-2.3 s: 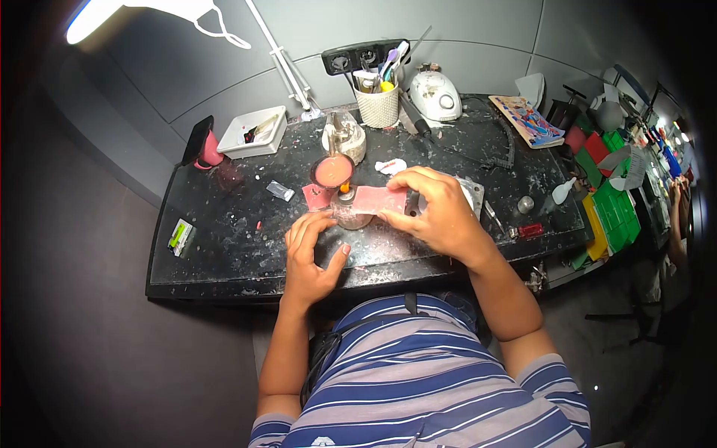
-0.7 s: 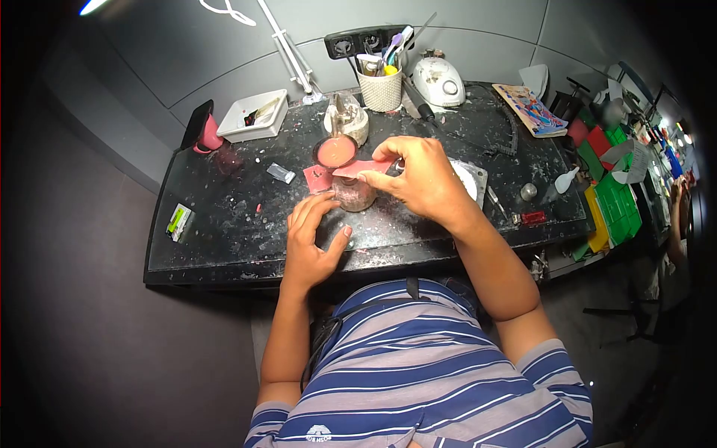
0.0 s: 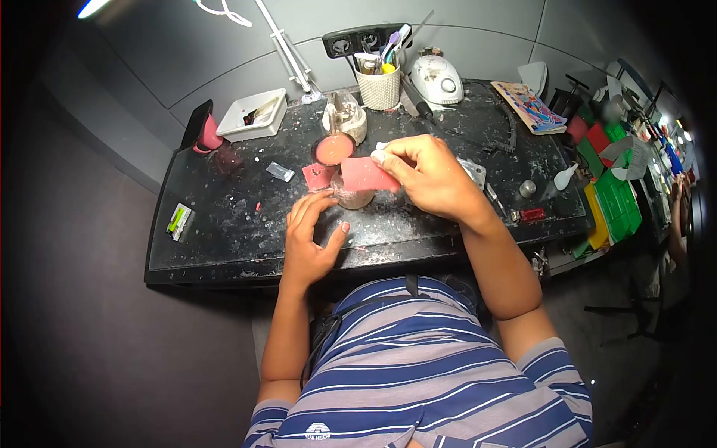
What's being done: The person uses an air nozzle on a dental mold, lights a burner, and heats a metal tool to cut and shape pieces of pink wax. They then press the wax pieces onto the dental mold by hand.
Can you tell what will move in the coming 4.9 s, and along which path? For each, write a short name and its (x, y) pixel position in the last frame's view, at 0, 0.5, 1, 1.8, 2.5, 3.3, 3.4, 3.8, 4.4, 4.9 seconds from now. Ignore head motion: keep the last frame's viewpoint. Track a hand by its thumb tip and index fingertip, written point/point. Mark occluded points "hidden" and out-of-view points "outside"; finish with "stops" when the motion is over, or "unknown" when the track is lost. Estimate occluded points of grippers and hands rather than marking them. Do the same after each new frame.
large pink wax sheet: (369, 174) (362, 164) (361, 176) (385, 235) (391, 246) (389, 239) stops
right hand: (374, 158)/(389, 177) (370, 144)/(377, 174) (368, 158)/(377, 186) (386, 214)/(397, 204) (400, 274)/(402, 266) (403, 268)/(396, 257) (401, 268)/(396, 257) (404, 266)/(400, 256) (409, 265)/(404, 252) (396, 265)/(401, 255)

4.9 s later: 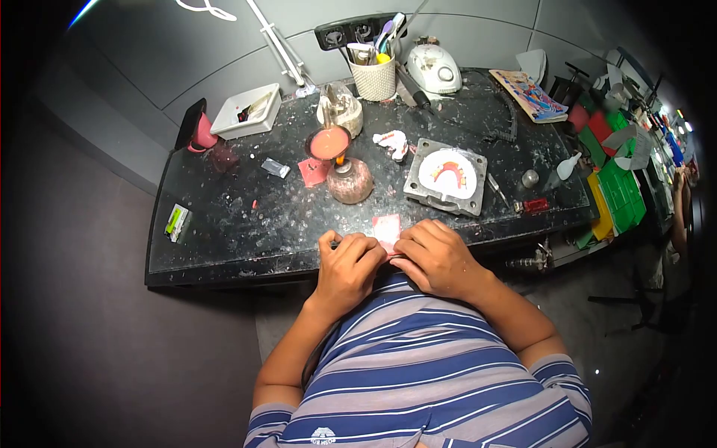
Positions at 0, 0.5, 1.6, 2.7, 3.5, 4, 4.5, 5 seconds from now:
right hand: (396, 261)/(401, 250) (412, 245)/(411, 238) (401, 259)/(403, 251) (412, 264)/(407, 255) (395, 261)/(397, 254) (404, 261)/(402, 254) (417, 259)/(404, 257) (424, 259)/(412, 251)

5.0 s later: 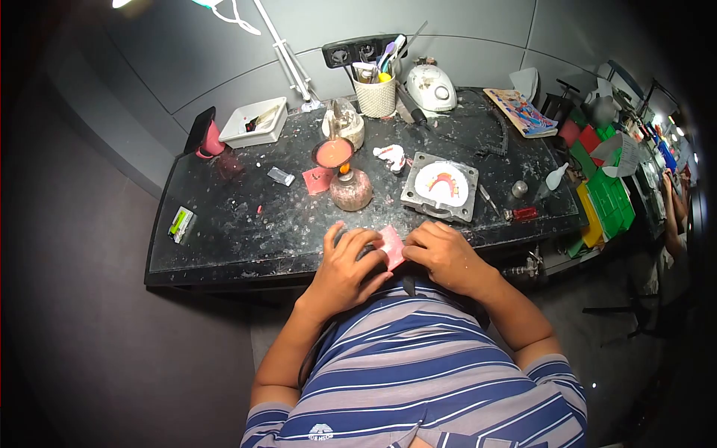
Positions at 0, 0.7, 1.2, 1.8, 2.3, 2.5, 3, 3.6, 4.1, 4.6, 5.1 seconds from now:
metal wax knife: (490, 200) (491, 198) (520, 162) (532, 174) (434, 252) (421, 255) (419, 255) (423, 258) (436, 264) (441, 258) (505, 182)
left hand: (387, 273)/(383, 260) (387, 266)/(399, 244) (387, 263)/(400, 229) (388, 263)/(407, 229) (391, 261)/(397, 235) (394, 260)/(396, 236) (396, 258)/(394, 238) (397, 258)/(395, 238) (397, 258)/(396, 238) (398, 258)/(397, 236) (384, 267)/(387, 252)
right hand: (419, 262)/(408, 255) (498, 199)/(498, 196) (539, 181)/(535, 172) (513, 187)/(509, 182) (417, 239)/(415, 228) (406, 243)/(404, 232) (402, 242)/(400, 231) (410, 245)/(405, 235) (420, 251)/(418, 243) (424, 252)/(422, 244) (489, 197)/(495, 213)

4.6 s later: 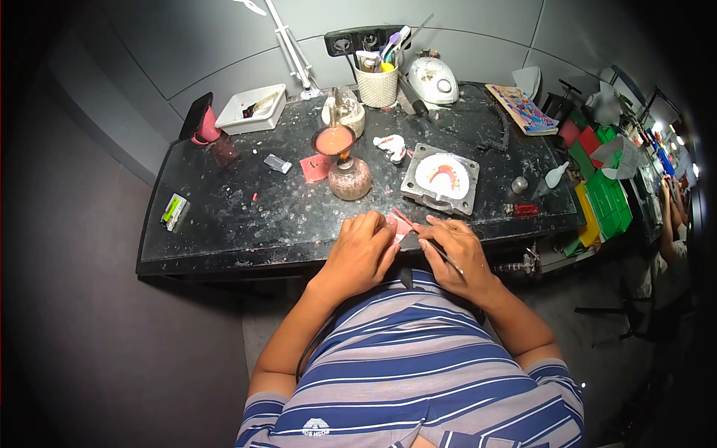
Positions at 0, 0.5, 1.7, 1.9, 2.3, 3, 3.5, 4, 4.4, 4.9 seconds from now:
large pink wax sheet: (398, 227) (385, 234) (374, 234) stops
metal wax knife: (440, 251) (507, 177) (488, 205) stops
left hand: (396, 250)/(396, 227) (382, 259)/(386, 243) (367, 258)/(370, 250) (368, 257)/(370, 249) (369, 256)/(371, 250) (369, 254)/(368, 248) (369, 256)/(365, 251) (375, 255)/(374, 250) (372, 254)/(366, 248) (372, 252)/(363, 249)
right hand: (424, 244)/(422, 236) (491, 191)/(496, 208) (379, 257)/(384, 251) (383, 258)/(383, 250) (388, 258)/(381, 250) (389, 259)/(383, 248) (390, 257)/(383, 246) (394, 256)/(387, 246) (394, 253)/(391, 245) (388, 252)/(387, 247)

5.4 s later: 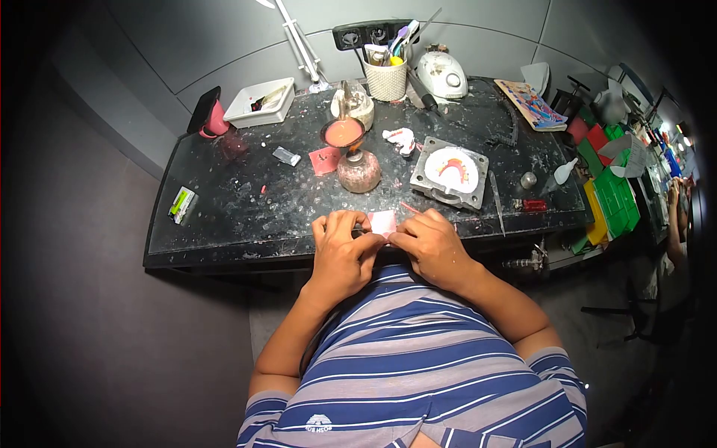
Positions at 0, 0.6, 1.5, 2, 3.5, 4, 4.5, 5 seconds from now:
large pink wax sheet: (383, 225) (383, 226) (384, 227) (383, 229) (392, 222) (400, 227) stops
metal wax knife: (497, 202) (497, 202) (497, 202) (497, 202) (516, 187) (456, 225) (426, 238) (428, 236)
left hand: (377, 248)/(380, 241) (373, 249)/(375, 242) (379, 253)/(379, 246) (378, 252)/(379, 245) (393, 264)/(388, 227) (403, 264)/(400, 223) stops
right hand: (405, 246)/(393, 242) (408, 250)/(398, 240) (392, 250)/(391, 243) (397, 250)/(393, 242) (523, 215)/(524, 213) (434, 217)/(428, 205) (410, 228)/(405, 219) (413, 230)/(405, 219)

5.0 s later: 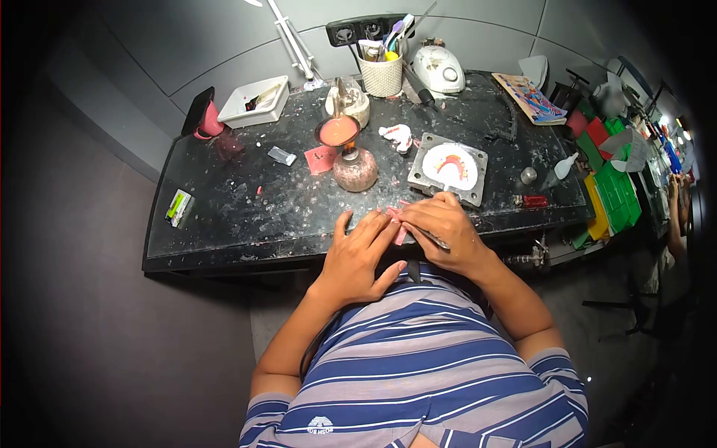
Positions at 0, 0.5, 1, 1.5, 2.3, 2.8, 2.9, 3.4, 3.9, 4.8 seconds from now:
large pink wax sheet: (398, 228) (398, 227) (400, 226) (396, 227) (384, 236) (379, 231) (375, 234) (374, 245) (375, 238) (376, 235)
metal wax knife: (427, 235) (447, 238) (459, 234) (456, 243) (489, 215) (506, 198) stops
thin pink wax strip: hidden (402, 215) (418, 208) (418, 221) (418, 221) (418, 221) (418, 221) (418, 221) (418, 221) hidden
left hand: (402, 265)/(397, 221) (403, 265)/(397, 222) (399, 263)/(395, 226) (395, 254)/(391, 235) (388, 259)/(383, 247) (378, 257)/(377, 249) (376, 260)/(375, 252) (356, 257)/(362, 238) (365, 255)/(366, 245) (369, 248)/(370, 243)
right hand: (412, 230)/(403, 219) (429, 231)/(424, 224) (441, 230)/(435, 220) (438, 239)/(437, 222) (474, 206)/(481, 194) (401, 254)/(396, 236) (392, 258)/(388, 244) (393, 259)/(392, 250) (389, 255)/(391, 248) (390, 251)/(385, 244)

